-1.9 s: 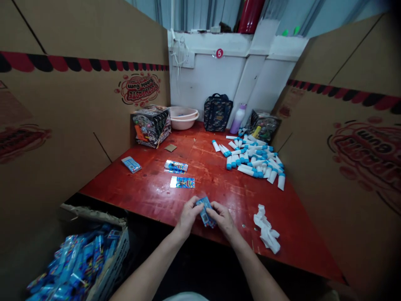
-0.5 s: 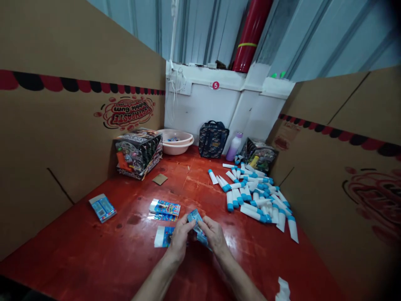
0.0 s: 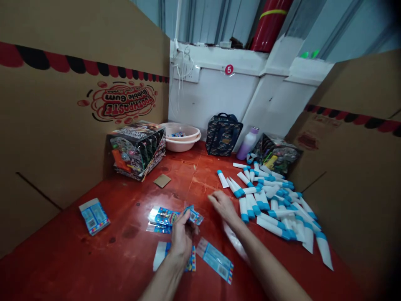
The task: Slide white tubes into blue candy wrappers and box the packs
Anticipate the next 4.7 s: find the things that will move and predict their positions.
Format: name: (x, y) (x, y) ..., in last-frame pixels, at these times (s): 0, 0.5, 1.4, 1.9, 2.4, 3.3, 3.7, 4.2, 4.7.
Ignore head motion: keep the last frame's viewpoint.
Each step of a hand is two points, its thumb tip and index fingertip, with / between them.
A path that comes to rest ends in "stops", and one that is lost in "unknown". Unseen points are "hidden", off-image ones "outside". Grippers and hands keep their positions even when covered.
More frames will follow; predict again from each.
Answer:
blue candy wrapper: (193, 217) (185, 210) outside outside outside outside outside outside outside
white tube with blue cap: (222, 179) (209, 184) outside outside outside outside outside outside outside
left hand: (192, 208)/(191, 214) (182, 205)/(182, 209) outside outside outside outside outside outside outside
right hand: (209, 194)/(210, 199) (211, 186)/(210, 185) outside outside outside outside outside outside outside

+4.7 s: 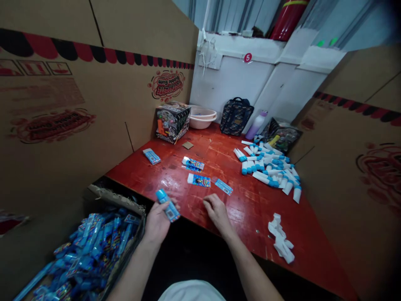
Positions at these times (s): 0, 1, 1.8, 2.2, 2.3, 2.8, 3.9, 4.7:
blue candy wrapper: hidden (210, 221) (220, 188) (212, 173) (210, 173) (207, 180) (203, 195) (198, 194)
white tube with blue cap: (244, 167) (244, 167) (244, 167) (244, 167) (243, 169) (232, 176) (222, 205) (200, 198)
left hand: (170, 201)/(169, 196) (194, 217)/(194, 207) (221, 185)/(219, 191) (213, 168)/(212, 174) (210, 168)/(210, 173) (206, 176)/(204, 179) (209, 195)/(210, 197) (197, 186)/(199, 185)
right hand: (204, 201)/(202, 201) (215, 223)/(212, 226) (219, 189)/(215, 199) (236, 165)/(236, 164) (240, 164)/(241, 163) (233, 176)/(232, 171) (225, 208)/(227, 203) (209, 210)/(206, 214)

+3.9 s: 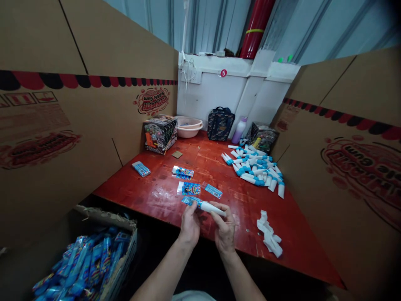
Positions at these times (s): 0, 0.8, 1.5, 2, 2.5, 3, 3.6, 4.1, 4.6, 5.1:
blue candy wrapper: (213, 191) (213, 191) (213, 191) (210, 189) (196, 217) (205, 218) (207, 201) (208, 181) (202, 182) (198, 191)
blue candy wrapper: (191, 201) (187, 201) (187, 213) (109, 229) hidden hidden hidden hidden hidden hidden
white tube with blue cap: (212, 209) (191, 205) (186, 211) (106, 228) hidden hidden hidden hidden hidden hidden
white tube with blue cap: (237, 169) (237, 169) (237, 169) (237, 169) (237, 169) (237, 169) (237, 169) (237, 169) (231, 174) (222, 181)
left hand: (196, 200)/(199, 202) (185, 193)/(187, 192) (187, 207)/(190, 209) (117, 222)/(116, 223) (145, 224)/(143, 216) (194, 231)/(195, 225) (208, 197)/(208, 201) (210, 176)/(210, 179) (201, 174)/(201, 178) (196, 184)/(196, 186)
right hand: (213, 211)/(215, 206) (199, 215)/(197, 220) (193, 222)/(194, 231) (211, 198)/(212, 195) (200, 235)/(197, 221) (207, 220)/(207, 218) (210, 200)/(208, 209) (212, 178)/(209, 187) (233, 168)/(232, 166) (219, 181)/(222, 175)

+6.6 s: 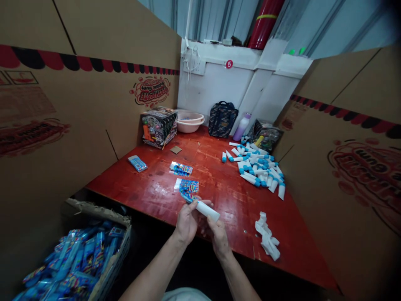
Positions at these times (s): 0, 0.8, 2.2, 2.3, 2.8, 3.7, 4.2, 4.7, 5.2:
blue candy wrapper: (188, 197) (193, 210) (157, 205) (135, 210) hidden hidden hidden hidden hidden
blue candy wrapper: hidden hidden hidden (186, 186) (184, 211) (206, 201) (203, 170) (195, 166) (189, 164)
white tube with blue cap: (206, 210) (196, 217) (155, 202) (133, 208) hidden hidden hidden hidden hidden
left hand: (197, 201)/(199, 199) (190, 200)/(193, 200) (168, 211)/(169, 210) (149, 216)/(148, 212) (102, 247)/(108, 235) (206, 201)/(206, 202) (203, 167)/(202, 172) (197, 164)/(196, 170) (189, 162)/(190, 167)
right hand: (208, 216)/(202, 222) (201, 226)/(198, 233) (187, 207)/(185, 211) (189, 198)/(187, 196) (191, 218)/(188, 210) (206, 205)/(206, 209) (203, 171)/(202, 178) (198, 167)/(197, 176) (224, 159)/(220, 159)

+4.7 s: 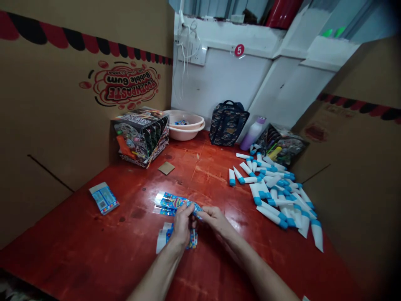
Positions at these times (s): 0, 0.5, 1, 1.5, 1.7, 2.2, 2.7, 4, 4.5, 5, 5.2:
blue candy wrapper: (194, 209) (184, 203) (186, 231) outside outside outside outside hidden hidden hidden hidden
blue candy wrapper: hidden hidden hidden hidden hidden hidden hidden (171, 268) outside outside outside
blue candy wrapper: hidden hidden hidden hidden hidden hidden hidden (159, 287) outside stops
white tube with blue cap: (232, 177) (229, 181) (221, 235) outside outside outside outside hidden hidden hidden hidden
left hand: (197, 203)/(194, 211) (184, 197)/(185, 205) (182, 219)/(182, 221) (166, 299)/(172, 292) outside outside outside outside outside outside outside
right hand: (198, 210)/(196, 223) (233, 182)/(228, 181) (219, 247)/(214, 227) outside outside outside outside (180, 287)/(173, 275) outside outside outside

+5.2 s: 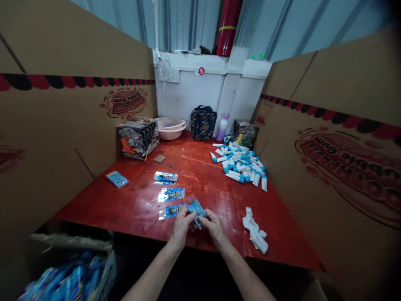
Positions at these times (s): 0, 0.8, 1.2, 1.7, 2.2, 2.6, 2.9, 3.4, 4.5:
blue candy wrapper: (196, 211) (194, 187) (184, 197) (177, 212) (178, 223) (179, 224) (179, 223) (178, 223) (177, 226)
white tube with blue cap: (234, 176) (231, 175) (215, 185) (206, 207) (200, 220) (197, 221) (200, 223) (196, 224) (201, 232)
left hand: (198, 211)/(197, 214) (194, 184)/(193, 191) (182, 193)/(182, 200) (173, 208)/(174, 217) (176, 218)/(178, 227) (179, 220)/(182, 226) (175, 218)/(178, 225) (176, 219)/(179, 225) (174, 221)/(177, 228)
right hand: (199, 216)/(200, 218) (230, 178)/(229, 176) (214, 185)/(213, 186) (206, 201)/(207, 195) (200, 215)/(203, 207) (195, 219)/(199, 211) (200, 220)/(201, 214) (195, 222)/(199, 215) (212, 233)/(211, 223)

